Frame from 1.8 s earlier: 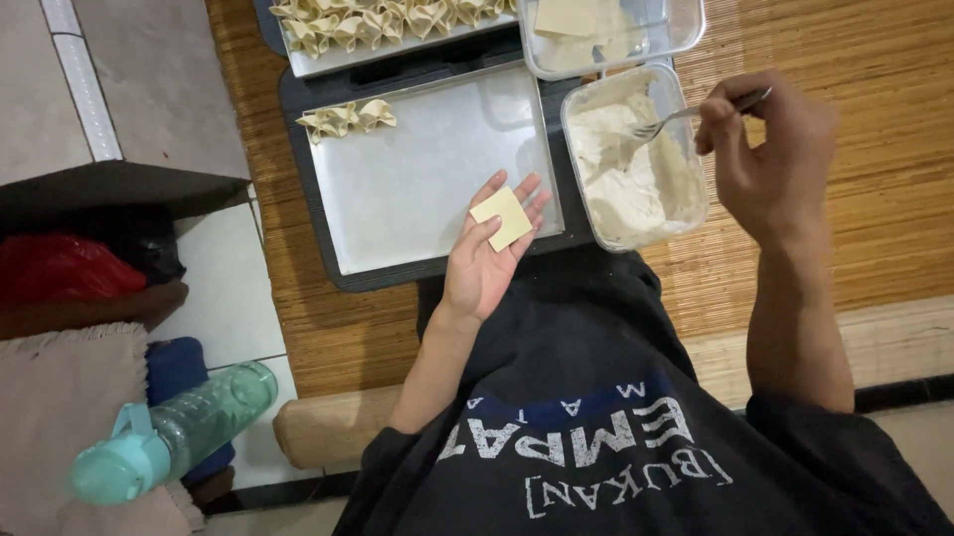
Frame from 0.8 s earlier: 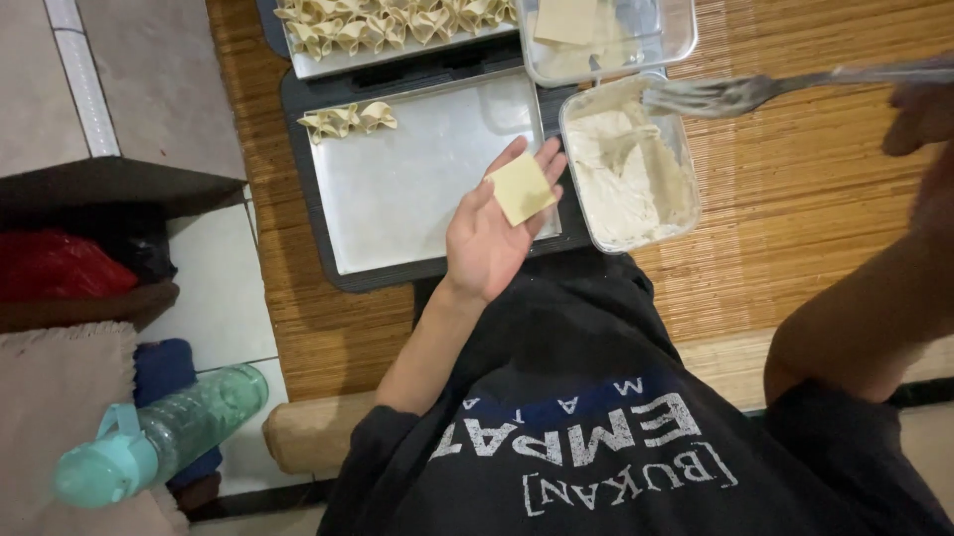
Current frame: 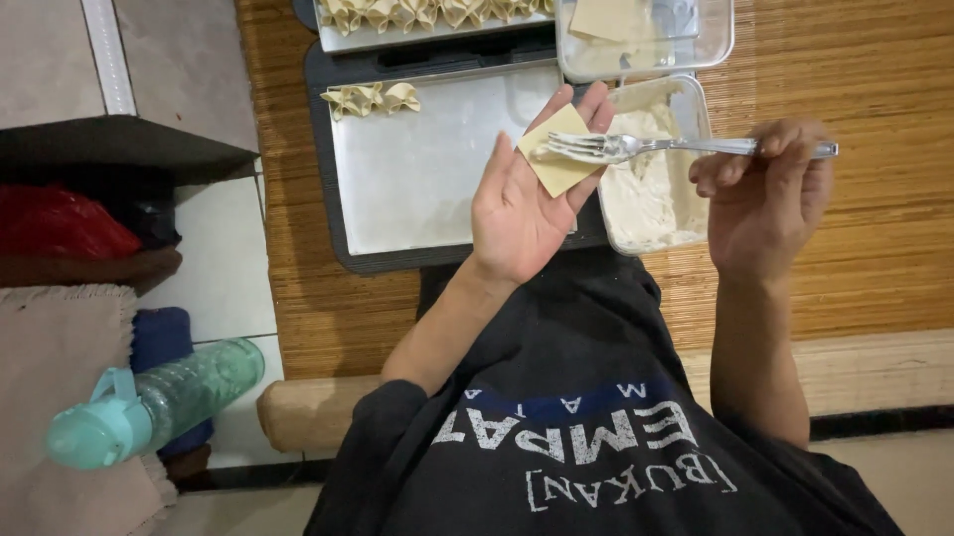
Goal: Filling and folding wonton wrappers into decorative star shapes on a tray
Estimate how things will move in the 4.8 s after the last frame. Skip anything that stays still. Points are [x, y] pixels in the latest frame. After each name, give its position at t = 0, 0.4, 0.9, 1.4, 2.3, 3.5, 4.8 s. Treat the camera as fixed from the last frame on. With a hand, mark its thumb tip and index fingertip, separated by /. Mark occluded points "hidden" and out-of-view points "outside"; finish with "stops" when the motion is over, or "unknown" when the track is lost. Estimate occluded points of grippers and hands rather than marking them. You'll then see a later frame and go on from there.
metal fork: [686, 146] [694, 152] [742, 141] [703, 168] [722, 152] [667, 165] [738, 152]
left hand: [509, 132]/[572, 91] [530, 139]/[568, 88] [510, 132]/[548, 81] [523, 136]/[553, 87] [529, 145]/[556, 88] [531, 151]/[558, 95] [528, 146]/[561, 98]
right hand: [804, 147]/[770, 153] [808, 156]/[786, 155] [871, 156]/[842, 144] [800, 201]/[774, 192] [835, 155]/[808, 156] [782, 177]/[759, 173] [877, 154]/[850, 147]

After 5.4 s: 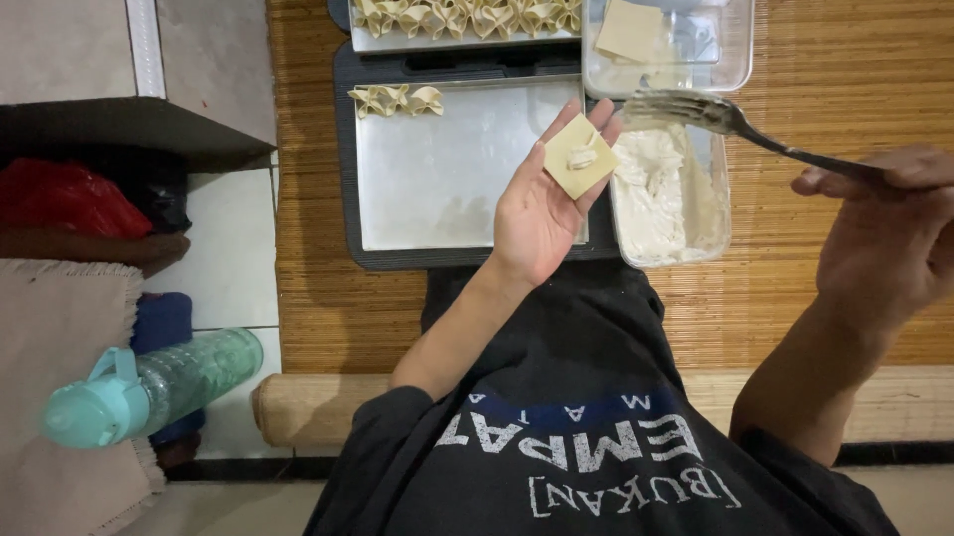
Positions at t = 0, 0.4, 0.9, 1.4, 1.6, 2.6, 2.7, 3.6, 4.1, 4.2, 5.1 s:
metal fork: [797, 155] [813, 160] [709, 203] [717, 221] stops
yellow wonton wrapper: [578, 158] [564, 148] [542, 143] [554, 150] [549, 154] [565, 174] [572, 176] [577, 174] [563, 182] [560, 183] [552, 182]
left hand: [542, 147]/[579, 101] [524, 142]/[560, 95] [506, 138]/[521, 83] [520, 157]/[525, 92] [519, 173]/[520, 101] [583, 195]/[533, 127] [587, 196]/[558, 132] [594, 185]/[569, 142] [576, 194]/[552, 151] [575, 195]/[552, 152] [572, 193]/[543, 145]
right hand: [946, 187]/[897, 169] outside/[917, 177] [754, 230]/[745, 220] [602, 225]/[615, 186] [581, 208]/[581, 179] [582, 193]/[605, 178] [578, 199]/[615, 166] [595, 178]/[609, 168] [584, 186]/[593, 177] [583, 186]/[590, 174] [581, 179]/[582, 171]

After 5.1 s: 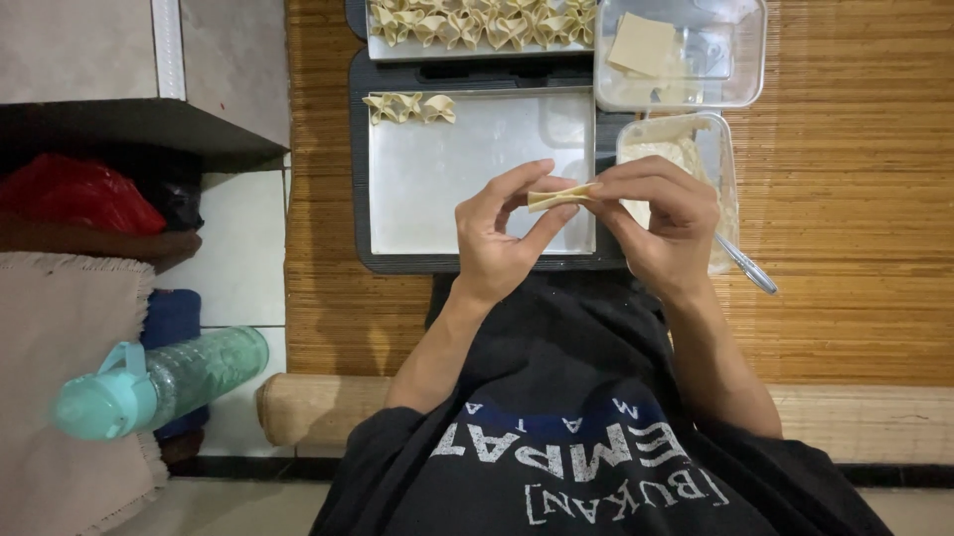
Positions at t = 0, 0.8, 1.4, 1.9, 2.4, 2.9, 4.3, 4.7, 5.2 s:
yellow wonton wrapper: [560, 197] [564, 196] [561, 196] [565, 203] [563, 202] [562, 197] [570, 213] [568, 211] [584, 197]
left hand: [580, 208]/[553, 160] [576, 207]/[548, 160] [573, 204]/[545, 160] [571, 211]/[546, 168] [568, 207]/[543, 164] [559, 205]/[530, 166] [567, 214]/[530, 179] [561, 211]/[526, 175] [563, 210]/[565, 167]
right hand: [589, 194]/[591, 186] [590, 193]/[594, 186] [598, 202]/[592, 195] [588, 202]/[591, 187] [583, 212]/[591, 197] [616, 196]/[613, 150] [564, 230]/[580, 207] [557, 224]/[574, 203] [586, 190]/[591, 176]

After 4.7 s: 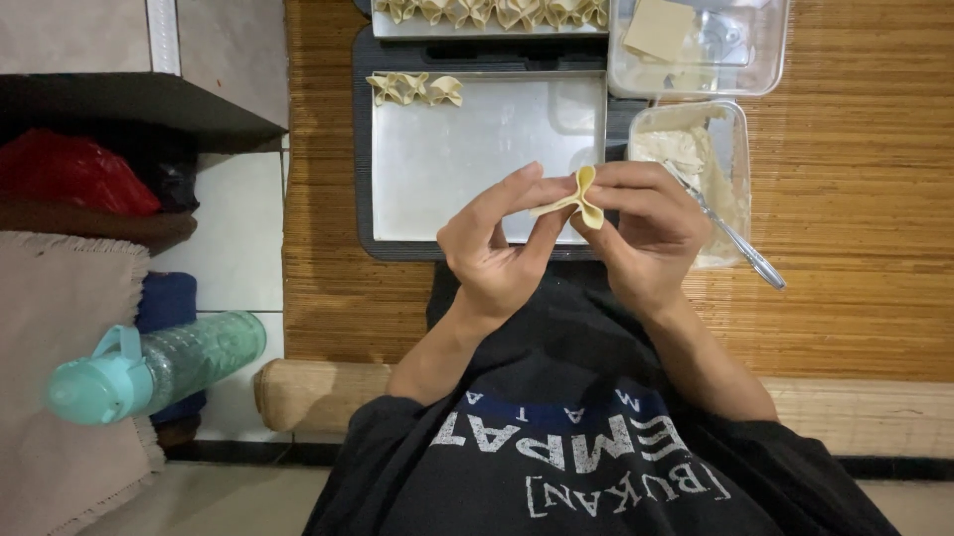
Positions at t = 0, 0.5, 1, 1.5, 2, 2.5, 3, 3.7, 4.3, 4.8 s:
yellow wonton wrapper: [580, 198] [595, 184] [557, 172] [565, 181] [574, 180] [577, 180] [579, 178] [572, 178] [581, 186] [586, 195]
left hand: [573, 198]/[539, 159] [574, 198]/[577, 153] [563, 179]/[550, 164] [571, 186]/[556, 178] [559, 182]/[558, 178] [555, 185]/[563, 173] [550, 177]/[560, 152] [549, 184]/[562, 171] [567, 188]/[577, 175] [575, 197]/[579, 178]
right hand: [567, 212]/[585, 191] [597, 178]/[602, 163] [594, 207]/[611, 189] [598, 183]/[601, 179] [599, 187]/[600, 172] [601, 190]/[600, 161] [598, 196]/[600, 153] [629, 180]/[632, 104] [595, 188]/[604, 168] [592, 194]/[594, 174]

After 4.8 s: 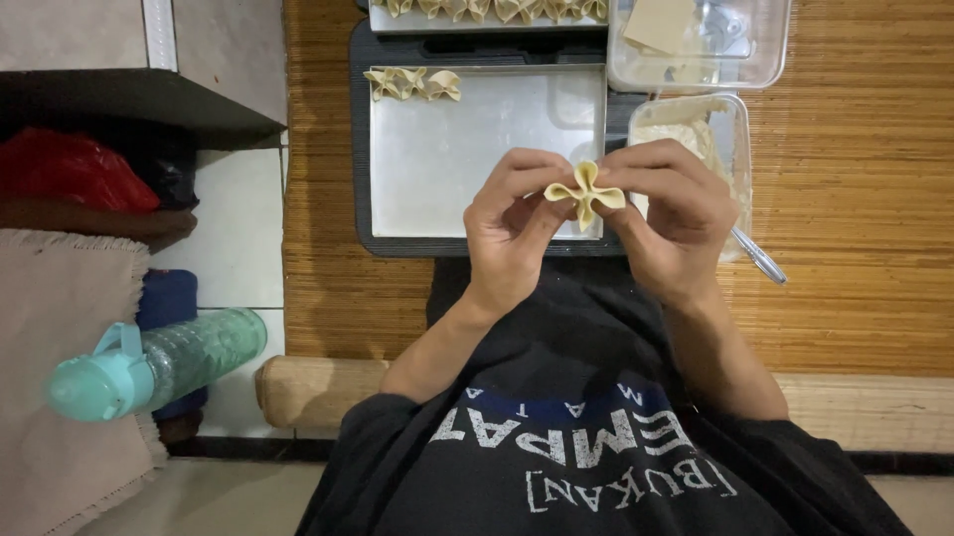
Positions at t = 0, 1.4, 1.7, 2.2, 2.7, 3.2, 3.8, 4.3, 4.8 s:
yellow wonton wrapper: [584, 194] [604, 193] [592, 212] [595, 214] [589, 185] [581, 209] [577, 205] [583, 191] [584, 203]
left hand: [574, 196]/[577, 176] [581, 216]/[567, 171] [594, 208]/[586, 191] [590, 209]/[587, 198] [575, 211]/[574, 185] [584, 215]/[575, 200] [579, 210]/[573, 199] [563, 205]/[553, 164] [582, 201]/[578, 189]
right hand: [591, 193]/[592, 173] [602, 196]/[610, 181] [594, 220]/[601, 202] [595, 213]/[602, 203] [588, 189]/[597, 180] [581, 208]/[584, 196] [578, 205]/[583, 190] [580, 196]/[590, 187] [586, 199]/[589, 190]

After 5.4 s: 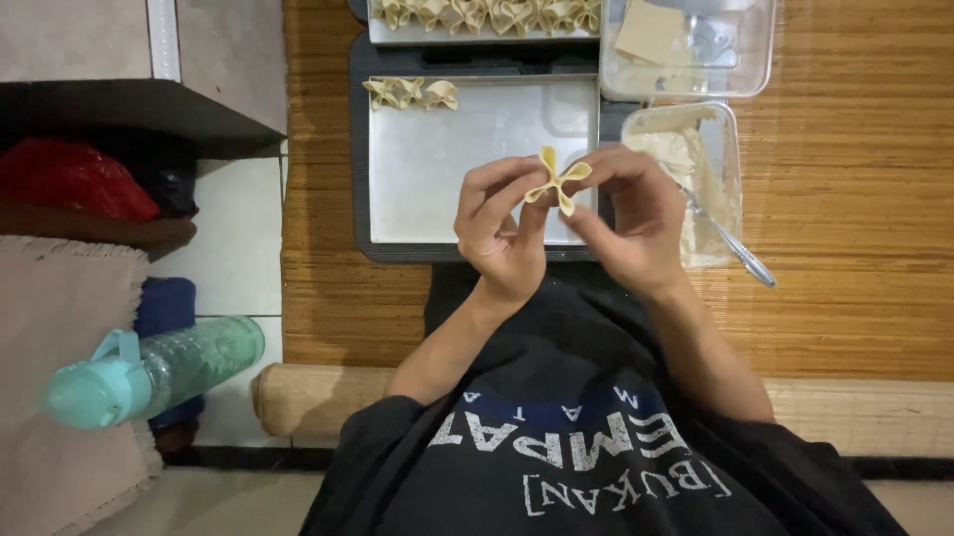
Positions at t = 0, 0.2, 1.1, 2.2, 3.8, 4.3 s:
yellow wonton wrapper: [556, 180] [571, 174] [562, 187] [495, 106] [470, 87] [470, 87]
left hand: [555, 183]/[550, 167] [560, 199]/[559, 174] [562, 188]/[558, 177] [470, 188]/[461, 164] [547, 177]/[550, 148] [554, 180]/[562, 157]
right hand: [562, 204]/[581, 178] [571, 186]/[582, 175] [565, 183]/[565, 176] [519, 106]/[517, 89] unknown

